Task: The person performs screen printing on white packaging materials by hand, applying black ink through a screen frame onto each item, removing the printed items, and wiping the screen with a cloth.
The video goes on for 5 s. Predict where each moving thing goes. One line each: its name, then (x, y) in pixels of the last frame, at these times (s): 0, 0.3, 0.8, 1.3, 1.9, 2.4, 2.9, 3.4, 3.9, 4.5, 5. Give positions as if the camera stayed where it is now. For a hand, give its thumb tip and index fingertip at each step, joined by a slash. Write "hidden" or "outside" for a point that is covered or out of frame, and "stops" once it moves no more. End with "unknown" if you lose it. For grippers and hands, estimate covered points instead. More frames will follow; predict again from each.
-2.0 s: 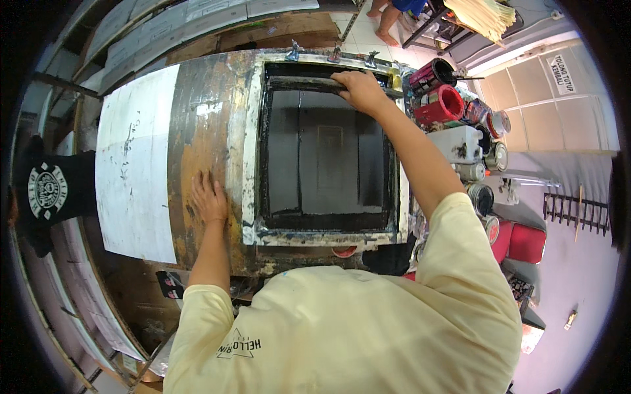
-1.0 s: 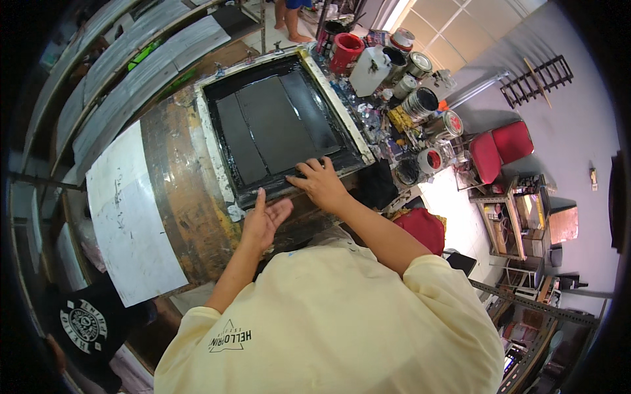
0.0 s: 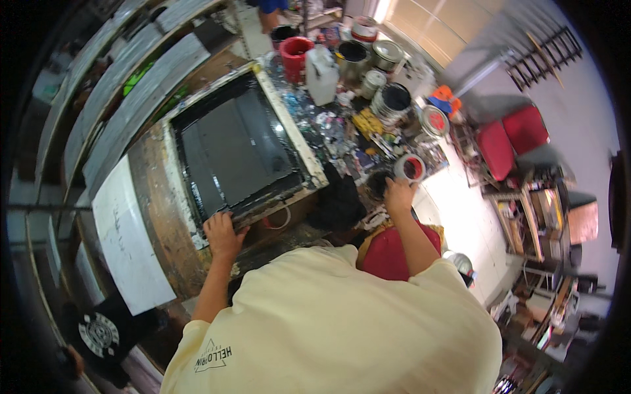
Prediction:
small black wiping rag: (381, 184) (352, 155) (268, 148) (274, 158) (274, 158) (274, 158) (274, 158) (274, 158) (274, 158) (270, 156) (273, 130)
white plastic jug: (321, 75) (321, 75) (321, 75) (320, 75) (337, 115) (351, 186) (353, 188) (349, 189) (325, 96) (323, 78) (323, 78)
right hand: (389, 189)/(388, 180) (357, 167)/(360, 159) (279, 154)/(282, 149) (320, 78)/(348, 56) (344, 96)/(355, 73) (332, 169)/(327, 147) (327, 170)/(327, 150) (331, 177)/(327, 154) (330, 88)/(346, 70) (285, 156)/(281, 148) (285, 129)/(280, 129)

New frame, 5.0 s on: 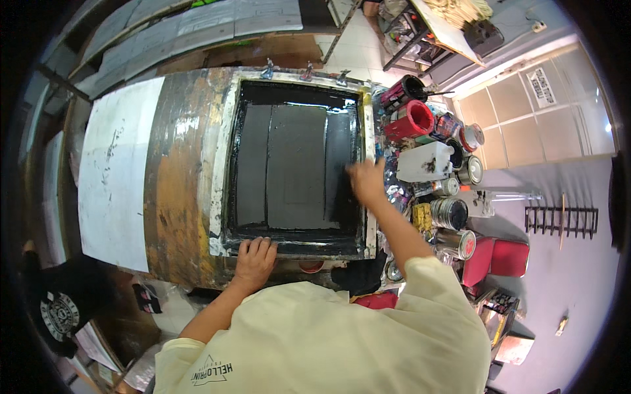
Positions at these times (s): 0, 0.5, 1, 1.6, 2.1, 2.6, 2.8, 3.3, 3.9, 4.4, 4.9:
small black wiping rag: (350, 173) (349, 218) (341, 132) (322, 201) (296, 193) (271, 207) (268, 171) (267, 178) (254, 116) (248, 136) (245, 218)
right hand: (355, 175)/(350, 170) (360, 227)/(353, 221) (344, 151)/(340, 149) (334, 204)/(331, 203) (312, 194)/(307, 191) (284, 196)/(279, 195) (283, 172)/(277, 170) (283, 179)/(278, 177) (261, 118)/(260, 117) (257, 139)/(256, 137) (259, 223)/(252, 224)

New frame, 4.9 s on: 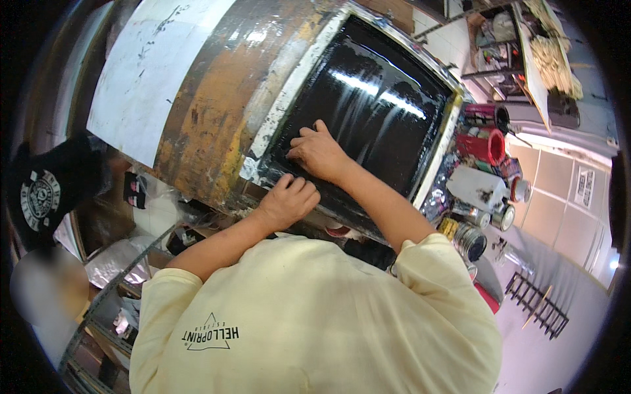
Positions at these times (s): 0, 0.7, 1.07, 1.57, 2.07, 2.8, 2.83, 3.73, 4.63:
small black wiping rag: (294, 154) (354, 127) (330, 148) (314, 148) (356, 96) (426, 119) (423, 122) (342, 120) (347, 172)
left hand: (308, 204)/(309, 196) (297, 208)/(300, 192) (291, 204)/(296, 190) (298, 209)/(303, 193) (306, 207)/(310, 196) (314, 204)/(317, 197) (315, 204)/(317, 196) (319, 195)/(325, 174) (309, 208)/(311, 194)
right hand: (302, 164)/(294, 162) (361, 128)/(357, 125) (332, 161)/(328, 156) (325, 147)/(321, 144) (366, 99)/(363, 97) (427, 125)/(431, 122) (423, 124)/(427, 120) (350, 126)/(354, 119) (348, 184)/(341, 172)

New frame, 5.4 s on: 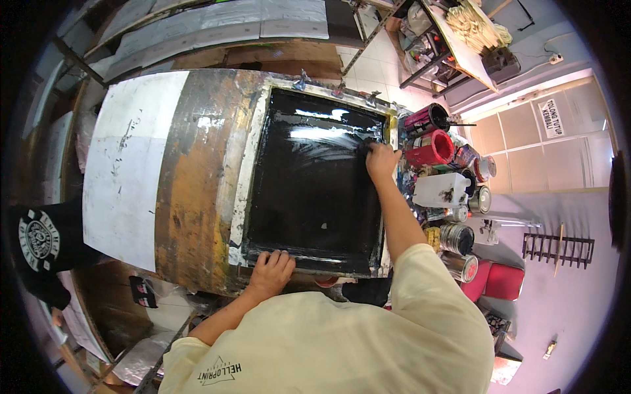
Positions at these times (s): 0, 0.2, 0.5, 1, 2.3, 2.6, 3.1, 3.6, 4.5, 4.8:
small black wiping rag: (369, 148) (314, 134) (310, 133) (330, 203) (372, 201) (368, 144) (393, 232) (405, 284) stops
left hand: (289, 272)/(291, 259) (286, 273)/(289, 259) (287, 277)/(290, 260) (289, 276)/(289, 258) (289, 278)/(290, 260) (284, 277)/(286, 258) (287, 267)/(280, 251) (284, 264)/(276, 246) (287, 267)/(286, 249) (287, 265)/(286, 248)
right hand: (370, 156)/(369, 150) (322, 137)/(320, 132) (317, 138)/(317, 139) (334, 206)/(328, 204) (375, 208)/(373, 206) (371, 148)/(367, 148) (397, 246)/(399, 238) (383, 289)/(394, 277) (371, 294)/(378, 276) (370, 282)/(373, 277)

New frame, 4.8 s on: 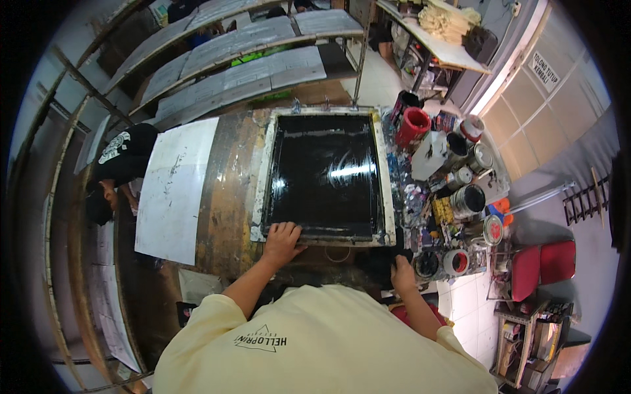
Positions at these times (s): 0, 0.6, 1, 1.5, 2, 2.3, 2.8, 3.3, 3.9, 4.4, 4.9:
ink-stained squeegee: (323, 234) (323, 234) (323, 234) (336, 222) (328, 236) (332, 185) (332, 128) (321, 178) (321, 229) (324, 160) (325, 122)
left hand: (303, 247)/(299, 229) (308, 246)/(302, 227) (292, 237)/(290, 224) (257, 217)/(256, 210) (244, 233)/(236, 224) (242, 237)/(234, 227) (243, 238)/(233, 228) (247, 236)/(235, 226) stops
right hand: (392, 268)/(394, 262) (381, 280)/(393, 258) (314, 242)/(312, 221) (325, 228)/(325, 215) (321, 244)/(320, 229) (321, 194)/(319, 179) (322, 132)/(325, 126) (318, 177)/(321, 171) (314, 239)/(307, 221) (317, 166)/(312, 152) (314, 127)/(317, 121)

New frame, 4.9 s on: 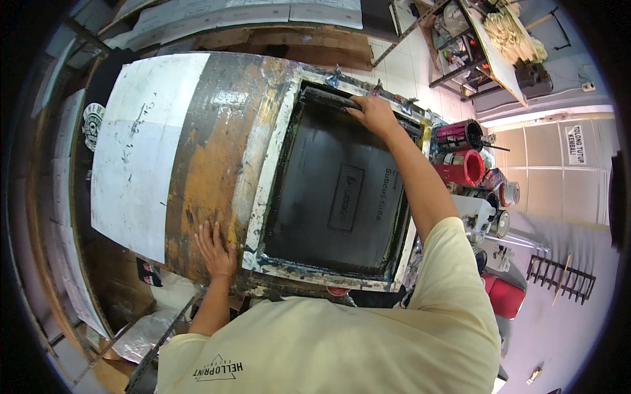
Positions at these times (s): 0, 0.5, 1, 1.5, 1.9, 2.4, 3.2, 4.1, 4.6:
ink-stained squeegee: (363, 108) (358, 121) (361, 124) (331, 263) (331, 255) (358, 132) (360, 121) (345, 152) (311, 192)
left hand: (233, 241)/(215, 222) (234, 240)/(215, 222) (235, 237)/(217, 219) (234, 232)/(218, 215) (233, 233)/(217, 216) (232, 240)/(214, 222) (196, 249)/(196, 228) (282, 164)/(309, 164) (245, 176)/(271, 163)
right hand: (348, 112)/(352, 103) (344, 121)/(348, 109) (352, 130)/(357, 119) (321, 268)/(324, 252) (318, 261)/(318, 242) (345, 137)/(347, 121) (343, 120)/(346, 110) (331, 163)/(328, 144) (307, 320)/(315, 314)

